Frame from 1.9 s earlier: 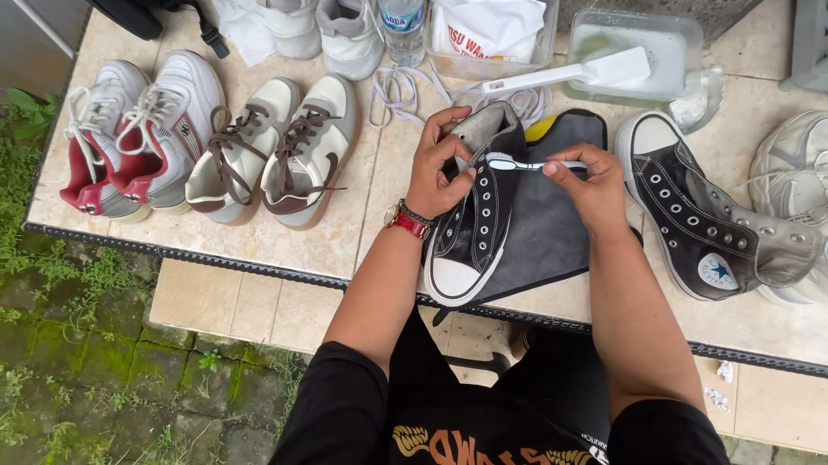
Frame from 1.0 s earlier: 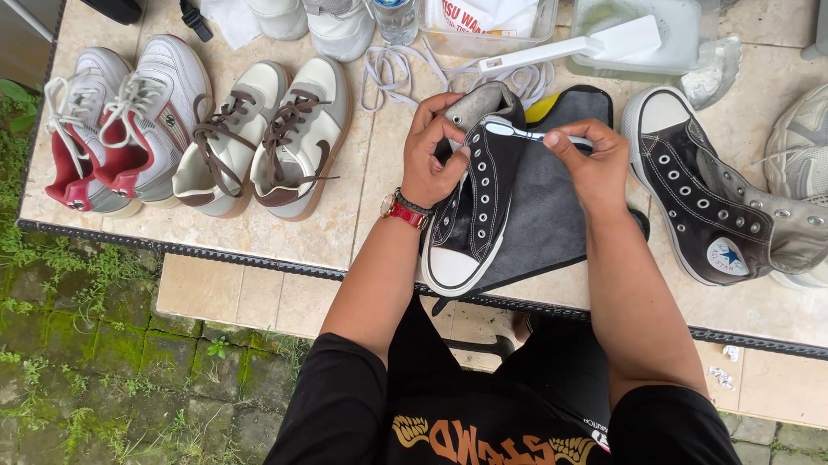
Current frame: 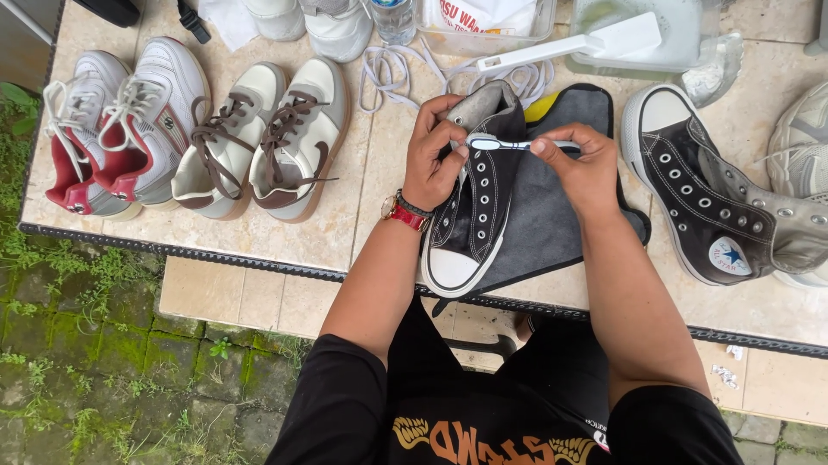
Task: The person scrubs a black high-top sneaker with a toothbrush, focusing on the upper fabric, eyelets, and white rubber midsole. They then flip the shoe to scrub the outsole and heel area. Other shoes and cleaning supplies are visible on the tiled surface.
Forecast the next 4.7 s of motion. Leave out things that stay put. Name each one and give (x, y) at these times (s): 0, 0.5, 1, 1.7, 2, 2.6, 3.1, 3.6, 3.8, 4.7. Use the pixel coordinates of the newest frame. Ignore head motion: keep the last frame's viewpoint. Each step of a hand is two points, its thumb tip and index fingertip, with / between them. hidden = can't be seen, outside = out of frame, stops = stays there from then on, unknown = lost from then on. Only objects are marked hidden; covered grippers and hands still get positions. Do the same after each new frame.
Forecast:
white and blue toothbrush: (520, 146) (516, 153) (536, 136) (522, 154) (525, 160) (523, 163) (524, 158) (520, 164) (522, 157) (524, 150)
right hand: (529, 142)/(540, 141) (522, 149)/(535, 144) (544, 134)/(554, 134) (529, 149)/(539, 145) (533, 156)/(545, 152) (531, 160)/(540, 155) (532, 154)/(541, 149) (527, 160)/(537, 154) (531, 155)/(539, 150) (530, 147)/(539, 145)

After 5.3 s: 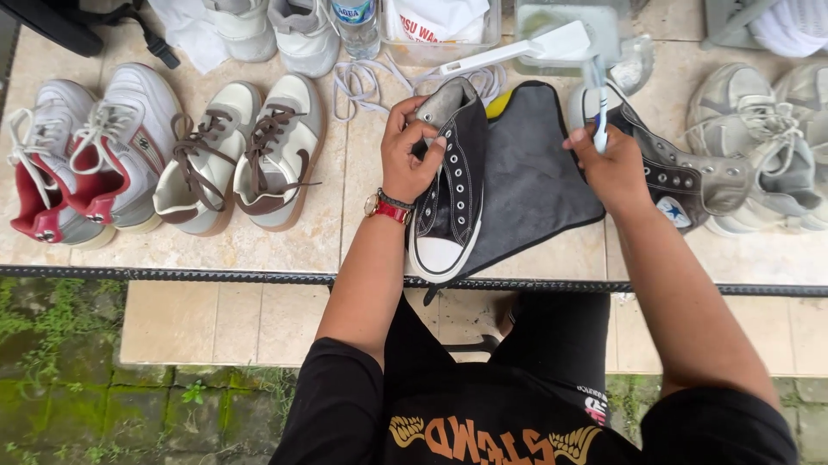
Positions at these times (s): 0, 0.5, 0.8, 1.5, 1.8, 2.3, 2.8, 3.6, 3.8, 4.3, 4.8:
black high-top sneaker: (450, 186) (449, 197) (447, 198) (430, 218) (430, 218) (430, 220) (431, 217) (435, 215) stops
white and blue toothbrush: (602, 110) (570, 161) (551, 106) (456, 104) (459, 106) (467, 106) (467, 103) (476, 99) (474, 106) stops
gray and yellow cloth: (530, 181) (524, 192) (501, 188) (464, 189) (463, 192) (464, 193) (465, 189) stops
left hand: (439, 135)/(435, 139) (446, 144)/(446, 134) (444, 142)/(449, 132) (433, 135)/(441, 154) (443, 146)/(438, 153) (452, 150)/(452, 132) (441, 139)/(442, 140) (475, 163)/(456, 141) (459, 150)/(451, 142) (458, 148)/(447, 143) (448, 145)/(447, 147)
right hand: (575, 124)/(570, 142) (569, 188)/(576, 190) (512, 146)/(522, 147) (459, 130)/(465, 136) (455, 132)/(457, 132) (462, 130)/(461, 136) (461, 130)/(460, 133) (471, 132)/(473, 130) (464, 137)/(468, 135) (462, 135)/(468, 134) (458, 136)/(460, 138)

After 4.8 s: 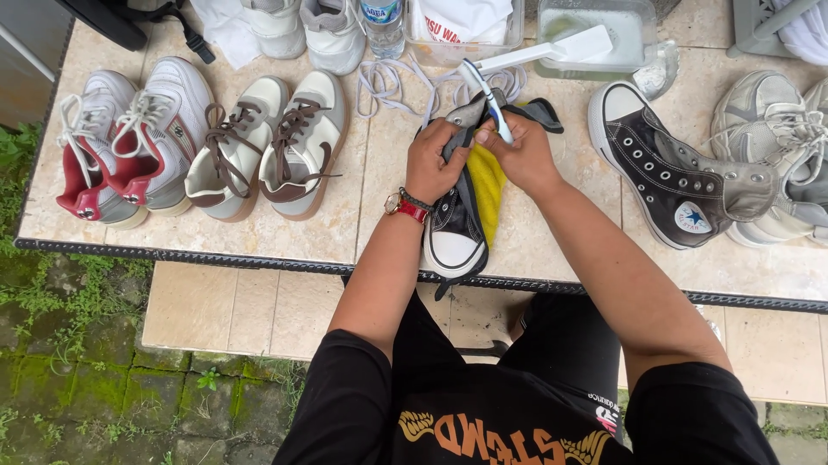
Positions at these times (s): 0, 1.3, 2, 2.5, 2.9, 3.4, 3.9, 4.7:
black high-top sneaker: (453, 204) (464, 190) (515, 177) stops
white and blue toothbrush: (492, 103) (602, 123) (574, 167) stops
gray and yellow cloth: (485, 178) (524, 166) (543, 155) stops
left hand: (466, 138)/(465, 140) (444, 133)/(426, 100) (554, 214)/(516, 119) (574, 299)/(587, 249) (579, 387)/(579, 312) (559, 363)/(580, 300) (594, 360)/(555, 343) (513, 174)/(503, 161)
right hand: (475, 130)/(477, 132) (550, 142)/(571, 141) (547, 219)/(533, 198) (554, 292)/(541, 314) (567, 384)/(574, 386) (532, 377)/(555, 372) (542, 324)/(515, 237) (557, 203)/(558, 179)

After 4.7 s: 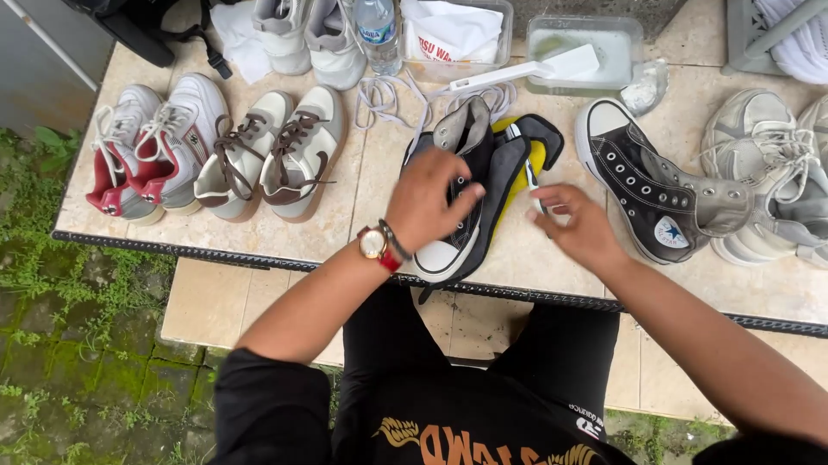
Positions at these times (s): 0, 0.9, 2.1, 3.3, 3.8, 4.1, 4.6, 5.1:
black high-top sneaker: (462, 181) (447, 204) (439, 199) (431, 207) (444, 189) (450, 197) (466, 202) (465, 203)
white and blue toothbrush: (530, 174) (530, 174) (530, 174) (516, 139) (528, 137) (547, 145) (509, 176) (500, 171)
gray and yellow cloth: (510, 172) (482, 198) (482, 187) (484, 186) (506, 180) (517, 164) stops
left hand: (480, 188)/(469, 175) (454, 147)/(450, 165) (437, 142)/(456, 138) (430, 142)/(442, 146) (429, 141)/(437, 130) (459, 148)/(448, 125) (458, 141)/(458, 113) (452, 132)/(445, 109)
right hand: (531, 217)/(533, 194) (469, 151)/(475, 151) (487, 146)/(483, 149) (503, 163)/(513, 157) (519, 171)/(529, 163) (542, 162)/(541, 148) (505, 195)/(504, 175) (492, 191)/(493, 169)

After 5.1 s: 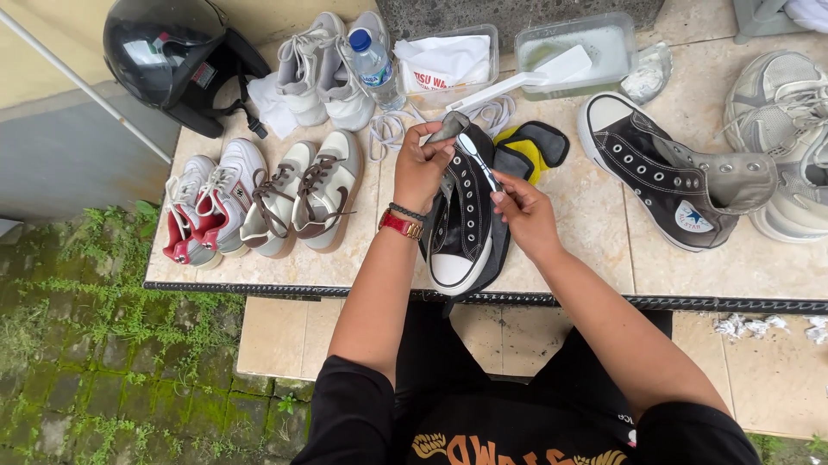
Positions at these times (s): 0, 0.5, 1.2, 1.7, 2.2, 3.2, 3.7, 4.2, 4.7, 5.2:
white and blue toothbrush: (486, 174) (489, 168) (492, 168) (515, 183) (495, 199) (486, 199) (485, 197) (485, 193) (514, 175) (519, 194)
left hand: (448, 146)/(439, 126) (446, 147)/(439, 130) (447, 147)/(439, 131) (467, 158)/(455, 148) (449, 149)/(450, 149) (447, 159)/(446, 142) (446, 159)/(443, 143) (446, 160)/(441, 145) (444, 164)/(440, 149) (447, 173)/(446, 173)
right hand: (496, 195)/(493, 174) (495, 181)/(492, 162) (501, 183)/(498, 164) (516, 199)/(516, 174) (496, 212)/(497, 192) (495, 222)/(492, 200) (495, 218)/(492, 195) (493, 214)/(492, 190) (517, 199)/(518, 178) (521, 213)/(521, 191)

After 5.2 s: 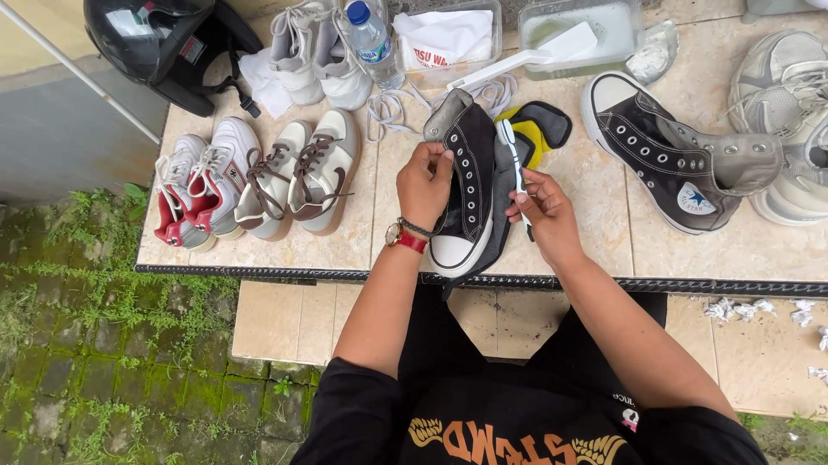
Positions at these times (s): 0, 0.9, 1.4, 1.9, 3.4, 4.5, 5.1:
white and blue toothbrush: (517, 176) (507, 176) (509, 177) (509, 176) (487, 144) (499, 168) (495, 173)
left hand: (445, 154)/(445, 153) (440, 152)/(442, 150) (434, 192)/(437, 179) (439, 172)/(430, 148) (429, 138)/(430, 143) (437, 145)/(424, 134) (421, 145)/(415, 139)
right hand: (520, 194)/(520, 172) (513, 203)/(513, 185) (514, 203)/(513, 187) (514, 202)/(515, 187) (496, 159)/(494, 142) (500, 180)/(500, 164) (494, 185)/(496, 172)

